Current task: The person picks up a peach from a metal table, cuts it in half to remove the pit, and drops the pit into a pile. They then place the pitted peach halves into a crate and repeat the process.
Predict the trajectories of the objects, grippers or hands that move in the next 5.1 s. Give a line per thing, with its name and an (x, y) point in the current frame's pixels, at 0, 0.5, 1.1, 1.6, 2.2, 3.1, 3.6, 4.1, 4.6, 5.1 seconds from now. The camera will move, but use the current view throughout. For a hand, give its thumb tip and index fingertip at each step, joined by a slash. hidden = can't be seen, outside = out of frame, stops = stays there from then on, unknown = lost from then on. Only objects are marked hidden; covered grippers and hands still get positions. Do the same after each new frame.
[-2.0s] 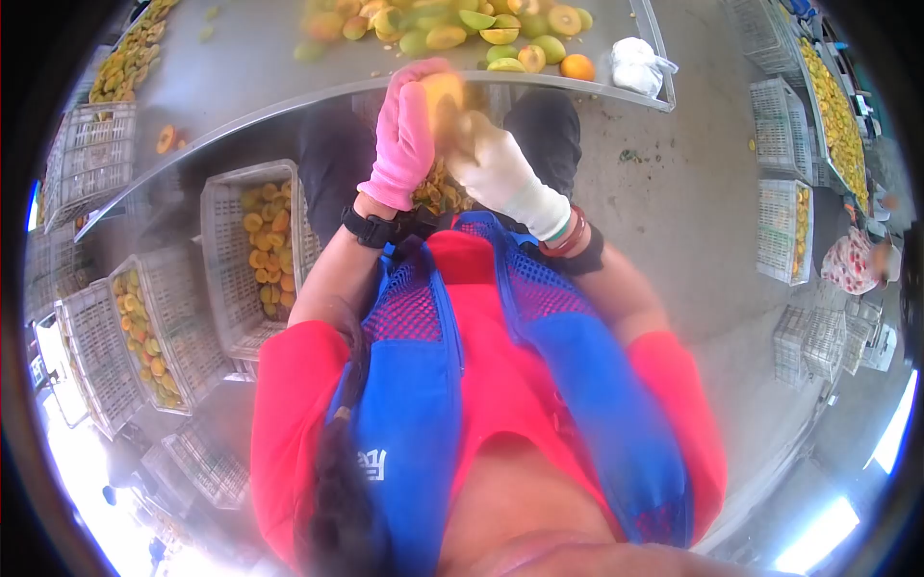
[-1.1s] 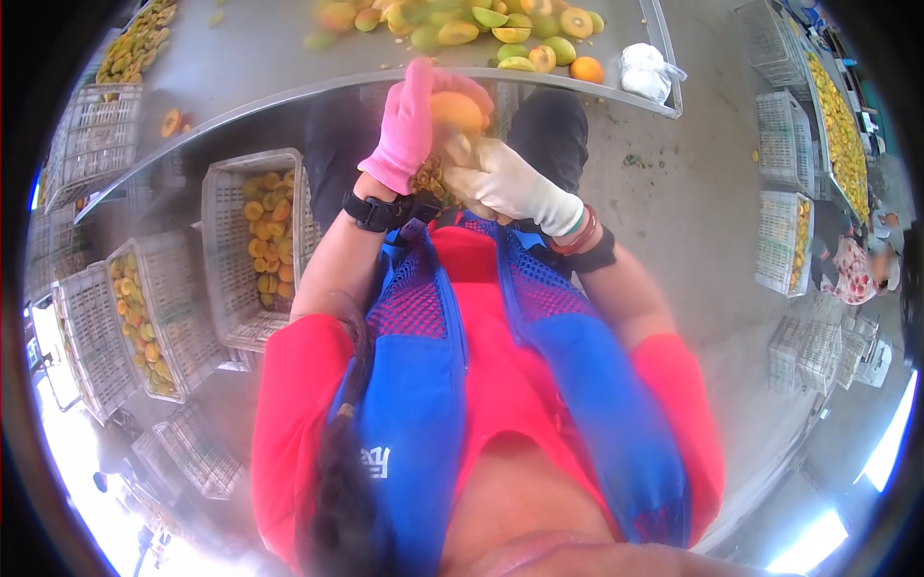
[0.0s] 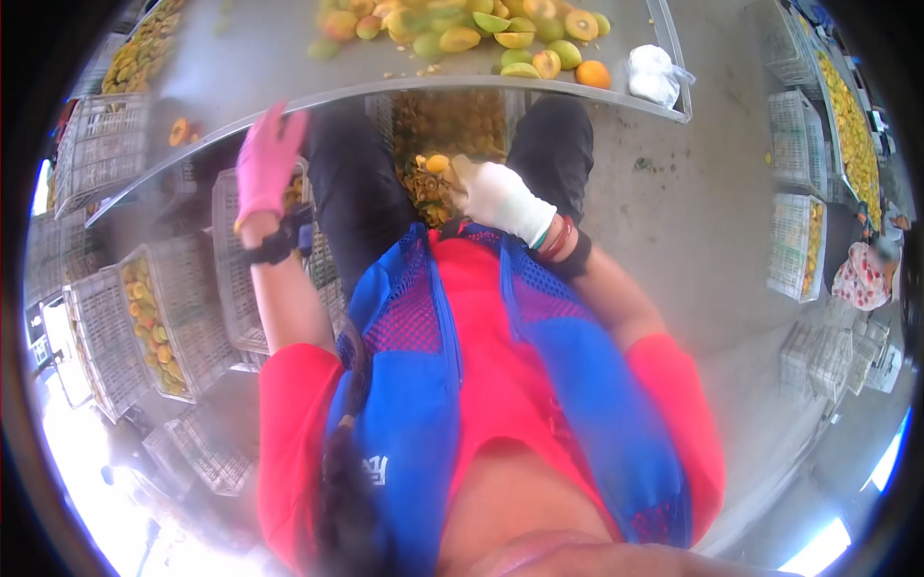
small pitting knife: (456, 170) (462, 168) (463, 126) (466, 126) (460, 134) (425, 167) (413, 161) (446, 174) (465, 154) (472, 154)
yellow peach half: hidden hidden (436, 79) (447, 94) (451, 102) (409, 114) (401, 127) hidden hidden hidden
left hand: (299, 117)/(287, 106) (469, 44)/(461, 24) (436, 63)/(440, 55) (439, 84)/(446, 71) (437, 90)/(452, 77) (368, 87)/(416, 87) (367, 112)/(402, 108) (244, 176)/(229, 181) (445, 58)/(429, 35) (447, 61)/(426, 36)
right hand: (453, 191)/(460, 178) (464, 184)/(478, 176) (451, 139)/(454, 143) (449, 141)/(459, 139) (446, 155)/(448, 163) (421, 195)/(433, 201) (417, 178)/(401, 151) (451, 188)/(458, 176) (461, 167)/(470, 160) (467, 166)/(478, 157)

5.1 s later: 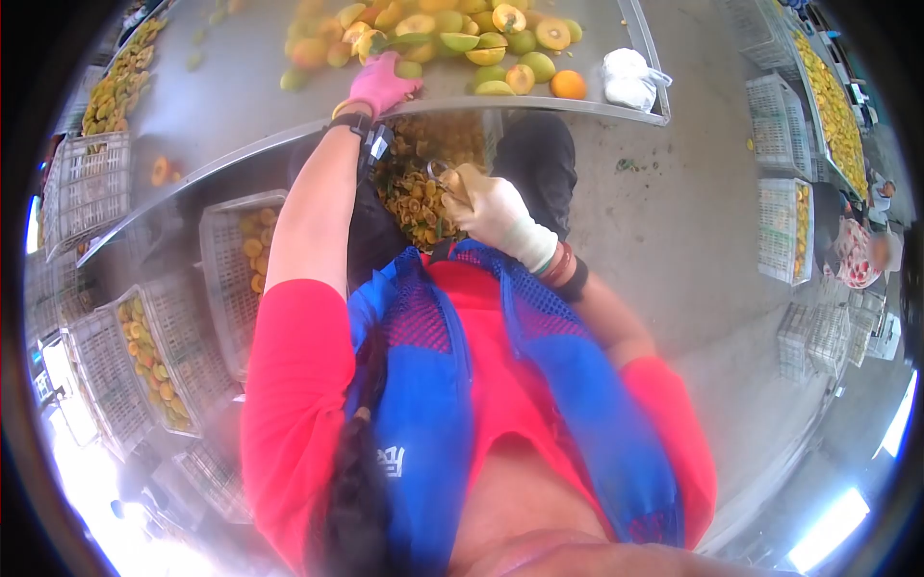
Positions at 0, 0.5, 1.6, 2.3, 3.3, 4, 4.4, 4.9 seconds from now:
small pitting knife: (450, 183) (450, 158) (441, 161) (428, 168) (430, 178) (406, 199) (414, 210) (421, 205)
yellow-green peach half: (370, 46) (392, 129) (418, 140) (415, 141) (410, 152) (400, 160) (266, 183) hidden
left hand: (420, 83)/(397, 59) (361, 129)/(406, 97) (422, 156)/(427, 106) (380, 123)/(425, 114) (370, 125)/(440, 119) (379, 130)/(434, 137) (253, 173)/(255, 163) (332, 75)/(317, 49)
right hand: (447, 195)/(457, 185) (443, 183)/(458, 173) (429, 186)/(431, 196) (410, 190)/(410, 174) (421, 206)/(422, 218) (405, 235)/(407, 234) (417, 223)/(424, 210) (433, 222)/(439, 207)

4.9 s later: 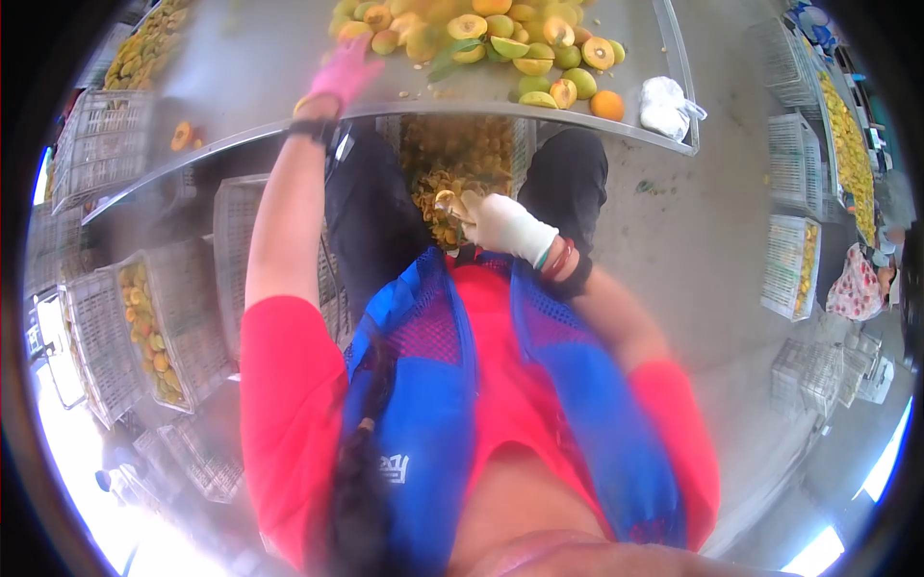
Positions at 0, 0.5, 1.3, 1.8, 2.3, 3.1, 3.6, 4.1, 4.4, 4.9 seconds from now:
small pitting knife: (455, 205) (468, 193) (479, 161) (477, 169) (476, 181) (452, 203) (462, 210) (474, 195) (473, 189) (486, 182)
small orange peach half: hidden (393, 46) (472, 123) (476, 129) (475, 142) (445, 161) hidden hidden hidden hidden
large red-blushed peach half: hidden hidden (353, 39) (353, 39) (353, 39) (353, 39) (353, 39) (365, 31) (388, 50) (393, 75)
left hand: (378, 62)/(365, 33) (400, 52)/(398, 38) (455, 120)/(484, 120) (456, 124)/(473, 113) (460, 131)/(480, 133) (430, 145)/(451, 138) (299, 112)/(274, 96) (373, 57)/(363, 25) (400, 68)/(381, 44) (371, 52)/(407, 51)
right hand: (464, 224)/(472, 210) (472, 209)/(477, 196) (464, 179)/(476, 166) (461, 199)/(456, 186) (470, 209)/(467, 204) (451, 240)/(452, 236) (461, 231)/(462, 228) (467, 208)/(470, 197) (467, 205)/(468, 198) (474, 185)/(481, 181)

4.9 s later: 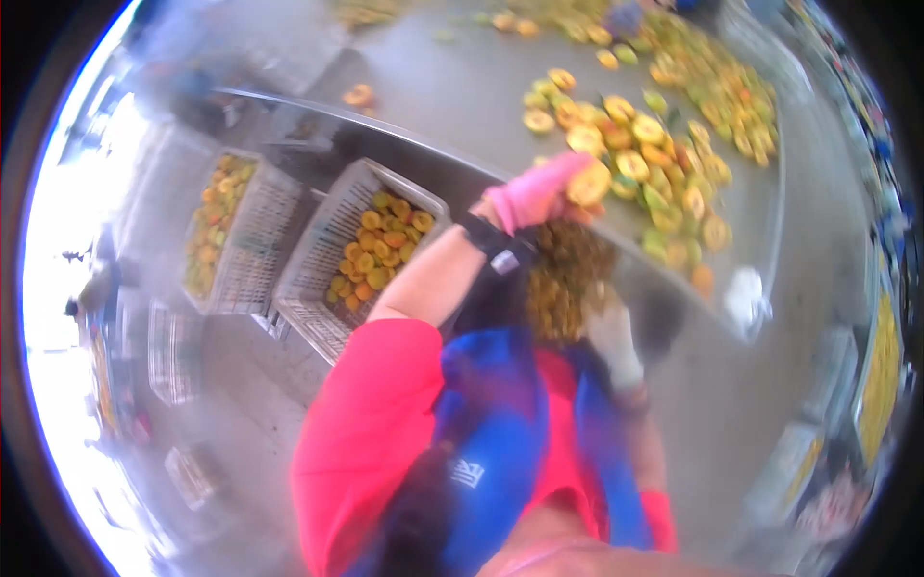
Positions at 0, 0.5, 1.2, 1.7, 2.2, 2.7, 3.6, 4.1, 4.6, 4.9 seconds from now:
small pitting knife: (596, 299) (606, 277) (618, 283) (610, 289) (615, 295) (606, 293) (600, 293) (583, 313) (573, 305) (571, 293)
large red-blushed peach half: (586, 183) (593, 231) (618, 251) (605, 250) (617, 254) (613, 259) (620, 267) (602, 292) (444, 185) hidden
left hand: (584, 156)/(601, 169) (595, 224)/(606, 212) (611, 223)/(628, 231) (592, 233)/(618, 213) (605, 252)/(624, 230) (614, 257)/(627, 242) (614, 237)/(634, 252) (601, 274)/(610, 283) (465, 181)/(453, 174) (514, 168)/(498, 144)
right hand: (587, 297)/(591, 296) (593, 291)/(604, 290) (600, 292)/(611, 282) (597, 301)/(596, 293) (599, 308)/(598, 315) (588, 299)/(584, 299) (586, 307)/(582, 307) (572, 336)/(569, 332) (561, 329)/(553, 323) (559, 308)/(551, 299)

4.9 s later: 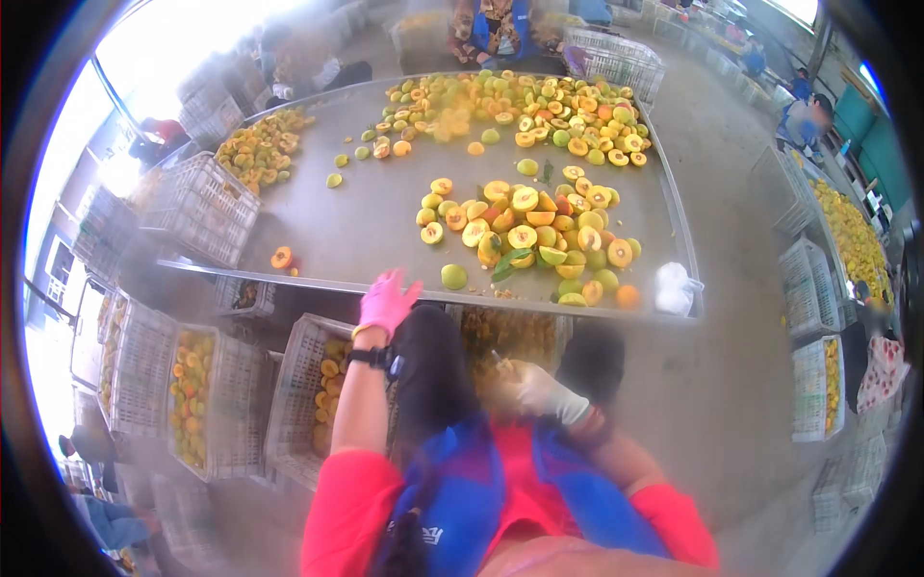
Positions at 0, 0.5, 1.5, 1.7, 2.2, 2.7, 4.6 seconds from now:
small pitting knife: (504, 368) (521, 368) (525, 342) (527, 341) (530, 344) (522, 348) (512, 377)
green-skinned peach half: (453, 276) (468, 284) (516, 310) (519, 310) (520, 316) (522, 320) hidden
left hand: (418, 286)/(401, 270) (471, 286)/(458, 261) (495, 297)/(519, 286) (505, 309)/(520, 286) (516, 308)/(526, 288) (508, 310)/(524, 300) (465, 263)/(458, 238)
right hand: (498, 385)/(490, 380) (509, 389)/(506, 374) (514, 351)/(520, 350) (516, 353)/(515, 350) (519, 358)/(516, 360) (515, 356)/(516, 361) (514, 386)/(520, 378)

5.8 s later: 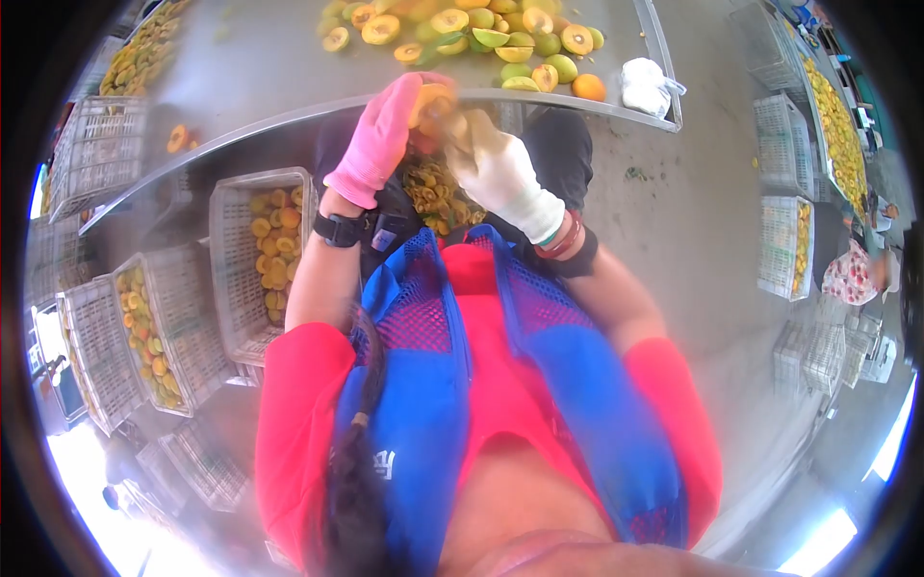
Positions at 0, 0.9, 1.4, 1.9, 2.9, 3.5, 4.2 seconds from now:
small pitting knife: (456, 133) (453, 149) (451, 150) (447, 152) (456, 169) (479, 156) (473, 109)
small yellow-orange peach half: (409, 53) (409, 53) (409, 53) (409, 53) (409, 53) (428, 47) (445, 75)
left hand: (410, 76)/(447, 84) (395, 76)/(462, 100) (395, 74)/(463, 101) (406, 72)/(465, 104) (323, 73)/(304, 68) (438, 57)/(424, 44) (428, 47)/(467, 54)
right hand: (450, 144)/(463, 136) (440, 169)/(441, 150) (437, 170)/(440, 151) (432, 170)/(429, 164) (450, 180)/(456, 171) (476, 183)/(478, 175) (462, 127)/(471, 102)

